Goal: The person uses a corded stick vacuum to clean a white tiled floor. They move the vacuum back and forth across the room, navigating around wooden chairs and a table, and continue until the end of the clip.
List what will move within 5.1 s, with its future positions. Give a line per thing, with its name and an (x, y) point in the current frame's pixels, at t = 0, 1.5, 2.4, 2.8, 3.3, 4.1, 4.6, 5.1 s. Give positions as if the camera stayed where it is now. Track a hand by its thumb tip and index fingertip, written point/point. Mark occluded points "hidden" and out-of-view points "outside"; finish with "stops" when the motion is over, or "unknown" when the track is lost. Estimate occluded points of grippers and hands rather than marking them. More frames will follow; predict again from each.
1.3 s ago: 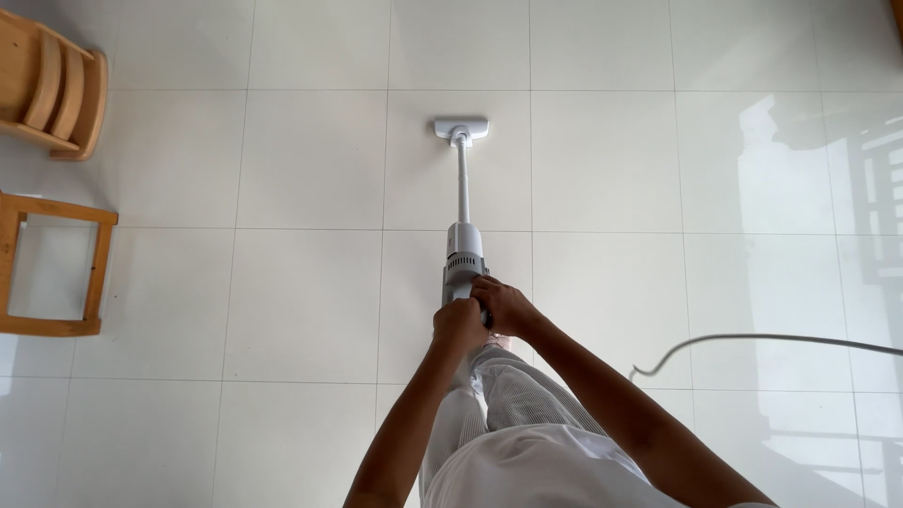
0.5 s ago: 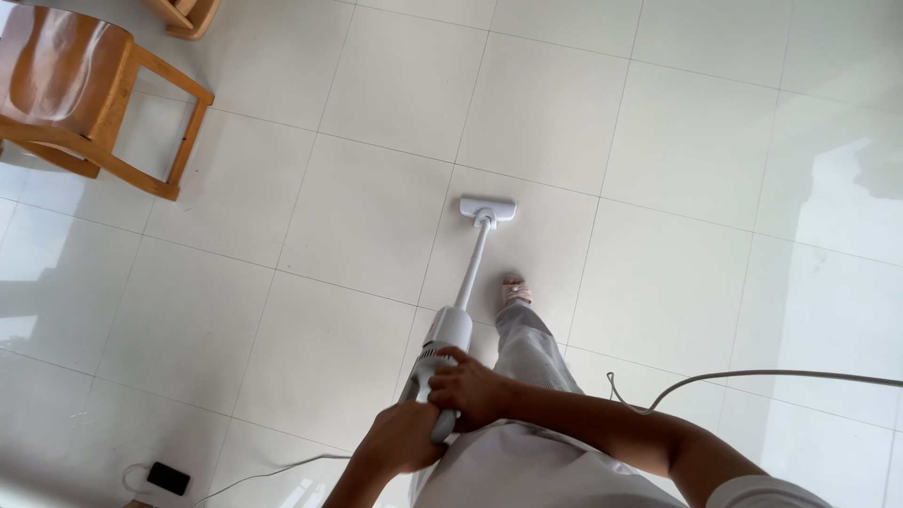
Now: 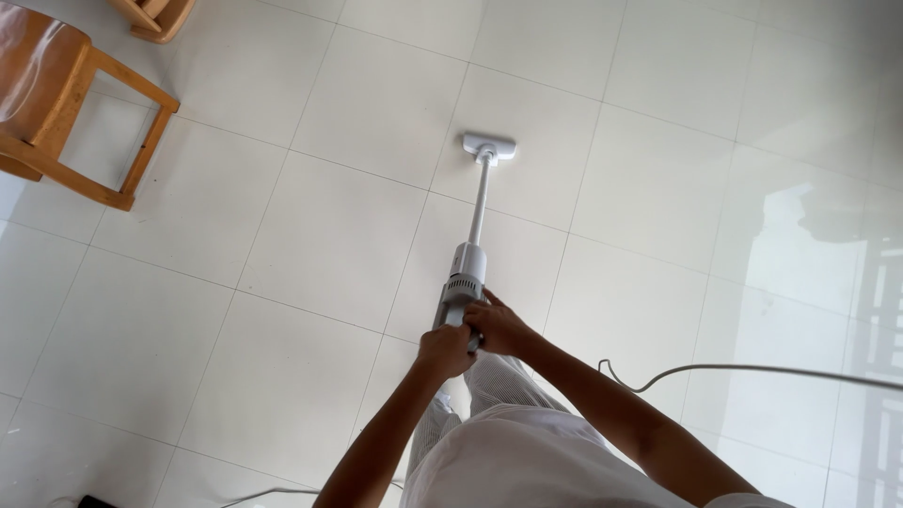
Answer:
white and grey corded stick vacuum: (468, 262) (302, 315) (270, 242) (351, 137) (254, 200) (191, 236) (31, 437) (139, 244)
left hand: (473, 354)/(465, 341) (271, 414)/(278, 404) (245, 319)/(236, 325) (346, 196)/(342, 201) (148, 241)/(155, 240) (121, 301)/(147, 284) outside (82, 304)/(95, 295)
right hand: (478, 343)/(471, 329) (299, 402)/(298, 398) (277, 329)/(264, 316) (366, 210)/(355, 203) (235, 288)/(233, 270) (177, 327)/(176, 320) outside (129, 336)/(128, 331)

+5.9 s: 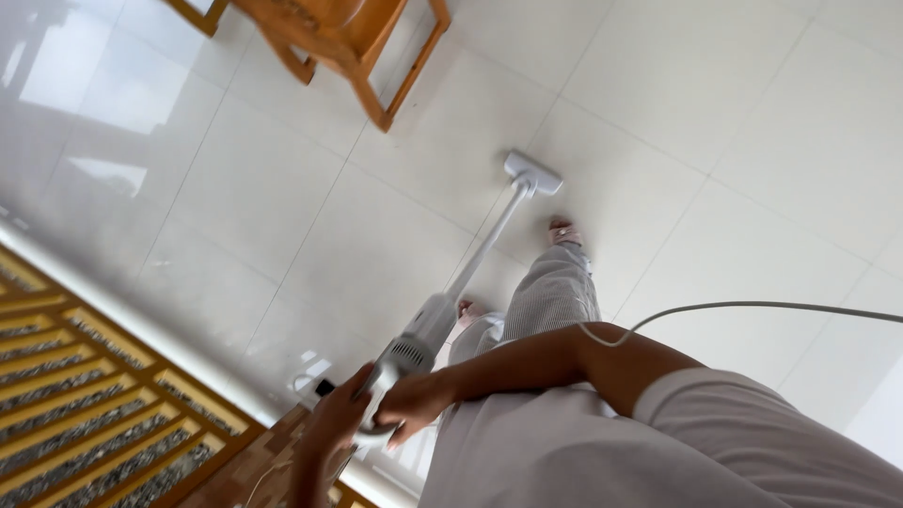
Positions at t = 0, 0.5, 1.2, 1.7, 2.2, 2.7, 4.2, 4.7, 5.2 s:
white and grey corded stick vacuum: (432, 322) (389, 386) (430, 160) (295, 320) (315, 212) (302, 276) (500, 18) outside outside
left hand: (361, 394)/(375, 363) (331, 485)/(332, 456) (395, 221)/(391, 208) (245, 402)/(244, 377) (264, 270)/(279, 251) (242, 336)/(255, 311) (457, 125)/(456, 101) (480, 3)/outside outside
right hand: (391, 448)/(399, 425) outside (422, 256)/(429, 244) (248, 453)/(266, 428) (298, 308)/(312, 295) (247, 388)/(275, 371) (471, 120)/(475, 117) outside outside

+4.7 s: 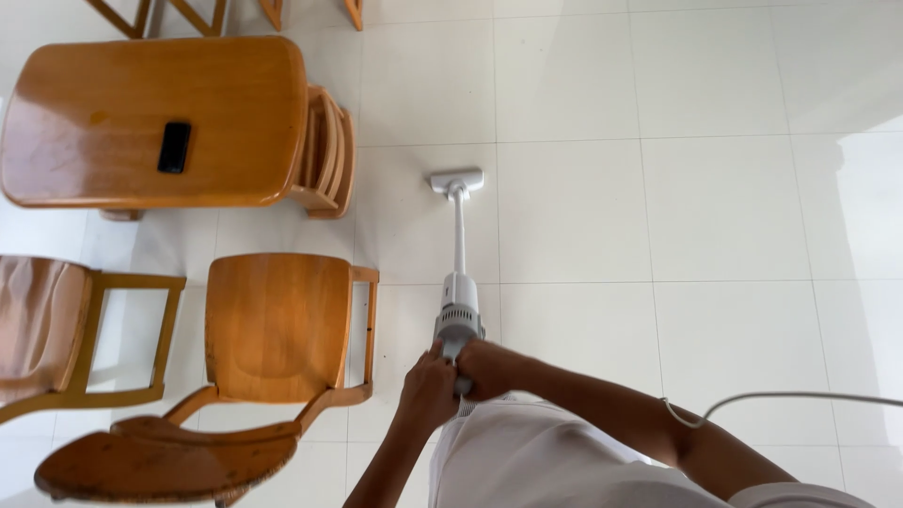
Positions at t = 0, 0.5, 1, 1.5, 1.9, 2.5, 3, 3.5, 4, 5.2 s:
white and grey corded stick vacuum: (460, 292) (466, 216) (489, 175) (543, 222) (602, 183) (642, 176) (661, 329) (676, 308) (740, 354) (783, 215)
left hand: (448, 391)/(448, 381) (446, 306)/(444, 297) (485, 257)/(480, 247) (531, 320)/(528, 313) (591, 272)/(587, 260) (640, 259)/(642, 246) (675, 451)/(667, 439) (667, 408)/(664, 392) (754, 464)/(750, 449) (776, 298)/(771, 290)
right hand: (468, 389)/(472, 386) (468, 300)/(464, 289) (497, 255)/(495, 241) (550, 312)/(548, 309) (614, 272)/(606, 260) (649, 262)/(647, 248) (670, 442)/(670, 430) (676, 406)/(679, 394) (757, 460)/(766, 448) (782, 306)/(774, 293)

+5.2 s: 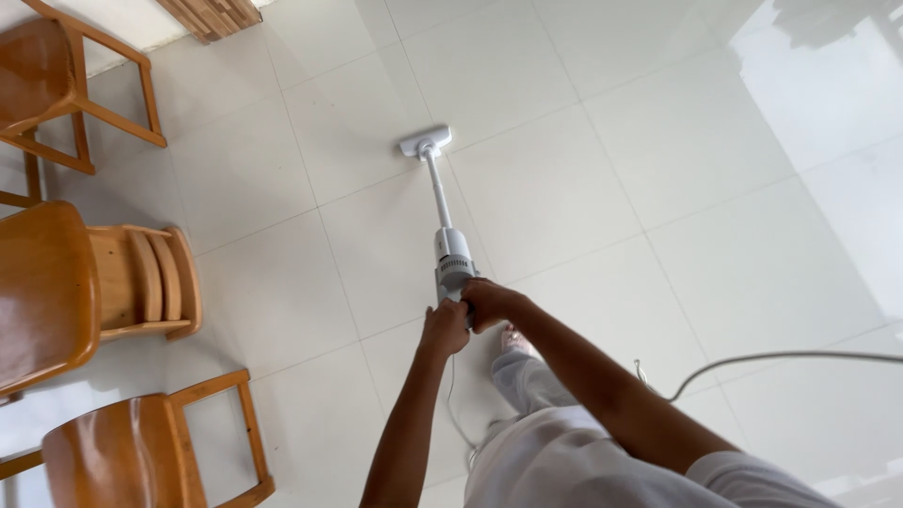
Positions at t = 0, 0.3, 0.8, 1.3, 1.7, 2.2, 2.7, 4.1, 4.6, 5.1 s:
white and grey corded stick vacuum: (451, 246) (478, 327) outside (507, 458) (485, 281) (480, 231) (455, 176) (469, 96) (484, 34) (507, 54)
left hand: (465, 329)/(466, 319) (493, 434)/(494, 423) outside outside (512, 375)/(503, 361) (507, 319)/(502, 308) (477, 255)/(473, 248) (487, 180)/(484, 180) (509, 103)/(505, 102) (552, 117)/(544, 117)
right hand: (477, 332)/(471, 319) (512, 429)/(504, 411) outside outside (520, 366)/(510, 349) (517, 316)/(506, 299) (490, 252)/(479, 241) (500, 161)/(491, 155) (520, 97)/(507, 92) (558, 112)/(541, 110)

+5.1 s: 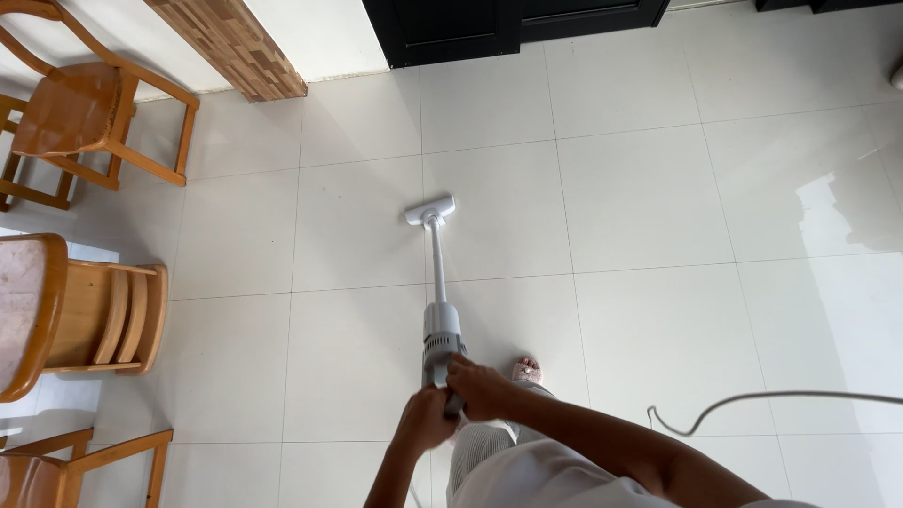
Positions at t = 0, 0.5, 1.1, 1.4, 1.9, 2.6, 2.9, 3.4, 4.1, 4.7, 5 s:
white and grey corded stick vacuum: (442, 320) (468, 346) (509, 491) (530, 374) (592, 365) (602, 226) (608, 263) (621, 234) (621, 432) (654, 492) (668, 379)
left hand: (454, 417)/(453, 404) (484, 439)/(482, 423) outside (535, 475)/(530, 466) (580, 497)/(571, 494) (607, 311)/(600, 301) (622, 362)/(610, 353) (628, 324)/(618, 315) outside outside (683, 494)/(656, 482)
right hand: (469, 403)/(456, 391) (490, 427)/(483, 412) outside (547, 463)/(544, 458) (609, 486)/(601, 468) (610, 307)/(598, 288) (619, 362)/(606, 342) (637, 317)/(625, 306) outside outside (704, 494)/(685, 472)

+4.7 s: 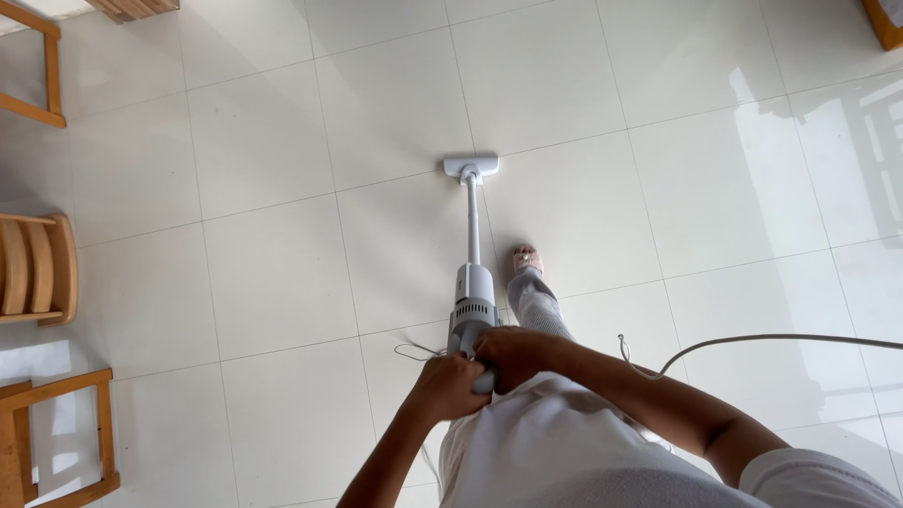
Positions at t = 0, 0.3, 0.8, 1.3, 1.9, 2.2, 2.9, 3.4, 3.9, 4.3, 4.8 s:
white and grey corded stick vacuum: (474, 285) (488, 189) (514, 131) (516, 80) (506, 16) outside (567, 35) (638, 32) (654, 204) (685, 280) (700, 255)
left hand: (485, 396)/(471, 387) (503, 286)/(484, 282) (529, 230)/(506, 228) (531, 168)/(508, 169) (514, 89)/(504, 92) (524, 65)/(511, 74) (583, 120)/(563, 123) (663, 113)/(651, 113) (692, 309)/(668, 301) (727, 394)/(698, 390) (731, 359)/(710, 353)
right hand: (499, 384)/(495, 379) (513, 276)/(502, 265) (542, 229)/(528, 213) (536, 171)/(519, 157) (528, 112)/(514, 94) (542, 85)/(527, 71) (590, 121)/(581, 112) (671, 108)/(657, 100) (691, 295)/(673, 284) (727, 377)/(719, 369) (732, 341)/(730, 335)

